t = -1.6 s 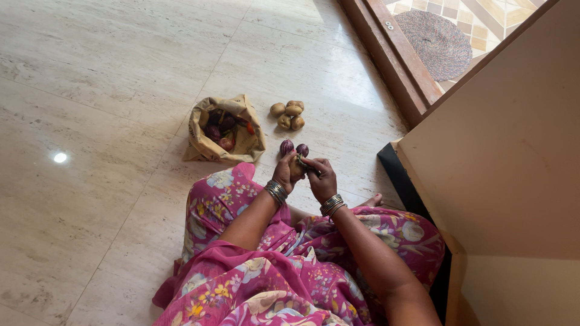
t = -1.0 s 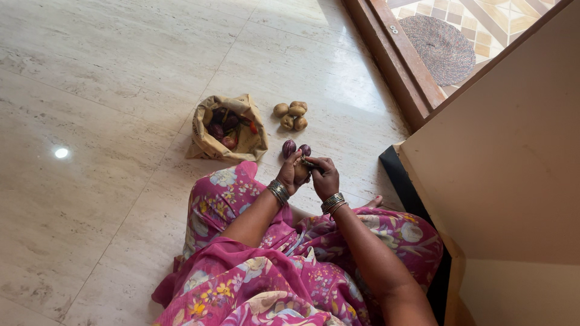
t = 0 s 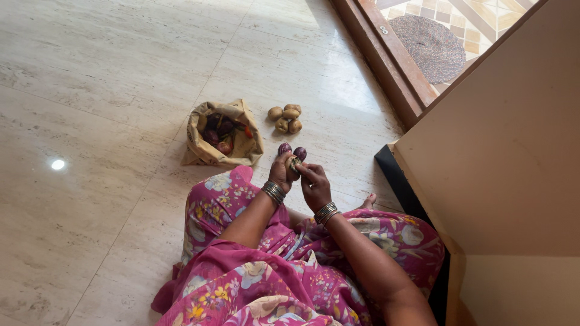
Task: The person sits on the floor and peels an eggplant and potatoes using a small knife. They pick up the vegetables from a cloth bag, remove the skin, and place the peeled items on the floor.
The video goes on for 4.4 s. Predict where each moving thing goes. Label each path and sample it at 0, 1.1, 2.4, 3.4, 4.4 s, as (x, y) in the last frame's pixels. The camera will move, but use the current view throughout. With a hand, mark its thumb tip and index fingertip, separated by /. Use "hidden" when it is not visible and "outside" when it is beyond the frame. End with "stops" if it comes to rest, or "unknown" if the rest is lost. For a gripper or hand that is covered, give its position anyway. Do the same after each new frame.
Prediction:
left hand: (289, 150)/(295, 154) (286, 148)/(297, 154) (292, 149)/(299, 153) (287, 148)/(298, 150) (302, 156)/(306, 160)
right hand: (303, 176)/(298, 165) (302, 175)/(293, 169) (303, 177)/(294, 165) (300, 177)/(291, 170) (315, 172)/(309, 160)

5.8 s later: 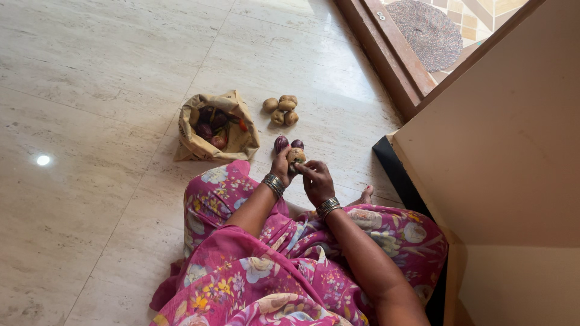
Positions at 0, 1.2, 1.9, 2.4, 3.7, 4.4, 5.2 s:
small dark patterned cloth: (295, 167) (304, 158) (306, 162) (300, 162) (294, 166) (305, 161) (302, 163)
right hand: (305, 172)/(297, 165) (311, 168)/(306, 157) (315, 169)/(308, 157) (309, 169)/(302, 160) (302, 174)/(294, 164) (311, 173)/(306, 157) (308, 172)/(301, 159)

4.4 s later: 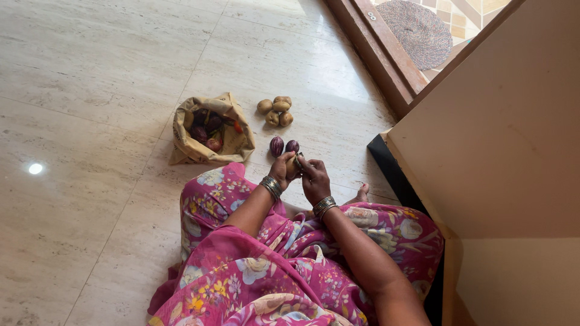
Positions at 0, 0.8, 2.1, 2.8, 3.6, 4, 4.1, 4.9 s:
light brown potato: (293, 167) (289, 163) (290, 163) (289, 159) (289, 157) (299, 171) (302, 171) (259, 109)
small dark patterned cloth: (300, 162) (297, 164) (292, 163) (290, 167) (292, 167) (302, 165) (309, 163) (318, 163)
left hand: (292, 152)/(299, 156) (284, 148)/(292, 152) (288, 150)/(293, 151) (285, 147)/(292, 151) (284, 146)/(292, 150) (296, 153)/(302, 159) (300, 155)/(306, 161) (268, 114)/(255, 107)
right hand: (306, 173)/(300, 157) (303, 173)/(296, 160) (303, 172)/(293, 163) (299, 175)/(291, 165) (300, 175)/(293, 163) (310, 171)/(302, 160) (316, 169)/(310, 156) (320, 164)/(317, 153)

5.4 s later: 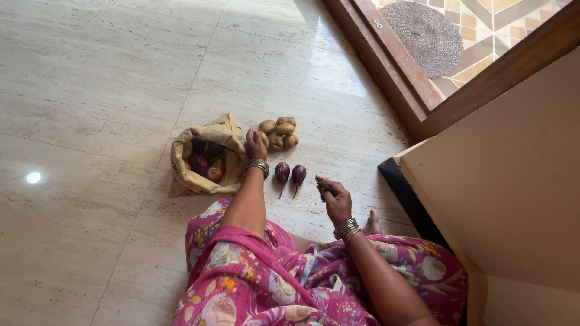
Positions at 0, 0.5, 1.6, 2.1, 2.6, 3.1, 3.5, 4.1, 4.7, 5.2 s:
small dark patterned cloth: (322, 187) (322, 188) (320, 189) (322, 185) (310, 186) (310, 190) (294, 189) (296, 189) (296, 189) (292, 185)
reddish onion: (215, 174) (215, 174) (223, 171) (278, 162) (303, 192) (304, 199) (295, 197) (299, 199) (300, 197) (291, 189)
left hand: (257, 128)/(251, 124) (255, 131)/(254, 126) (235, 181)/(227, 167) (277, 149)/(278, 160) (300, 169)/(309, 187) (297, 170)/(308, 192) (292, 169)/(305, 183) (290, 172)/(311, 175) (300, 177)/(306, 182) (282, 168)/(294, 174)
right hand: (324, 189)/(320, 179) (323, 189)/(320, 179) (322, 192)/(319, 182) (321, 188)/(321, 177) (318, 195)/(313, 183) (316, 194)/(310, 183) (304, 208)/(294, 194) (305, 200)/(298, 188) (311, 200)/(301, 188) (299, 205)/(291, 193)

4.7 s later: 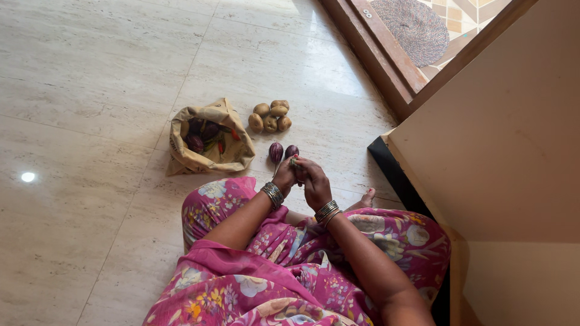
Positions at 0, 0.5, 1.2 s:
left hand: (298, 157)/(304, 162) (281, 148)/(292, 154) (292, 153)/(303, 150)
right hand: (308, 174)/(298, 162) (296, 177)/(288, 165) (309, 173)/(301, 158)

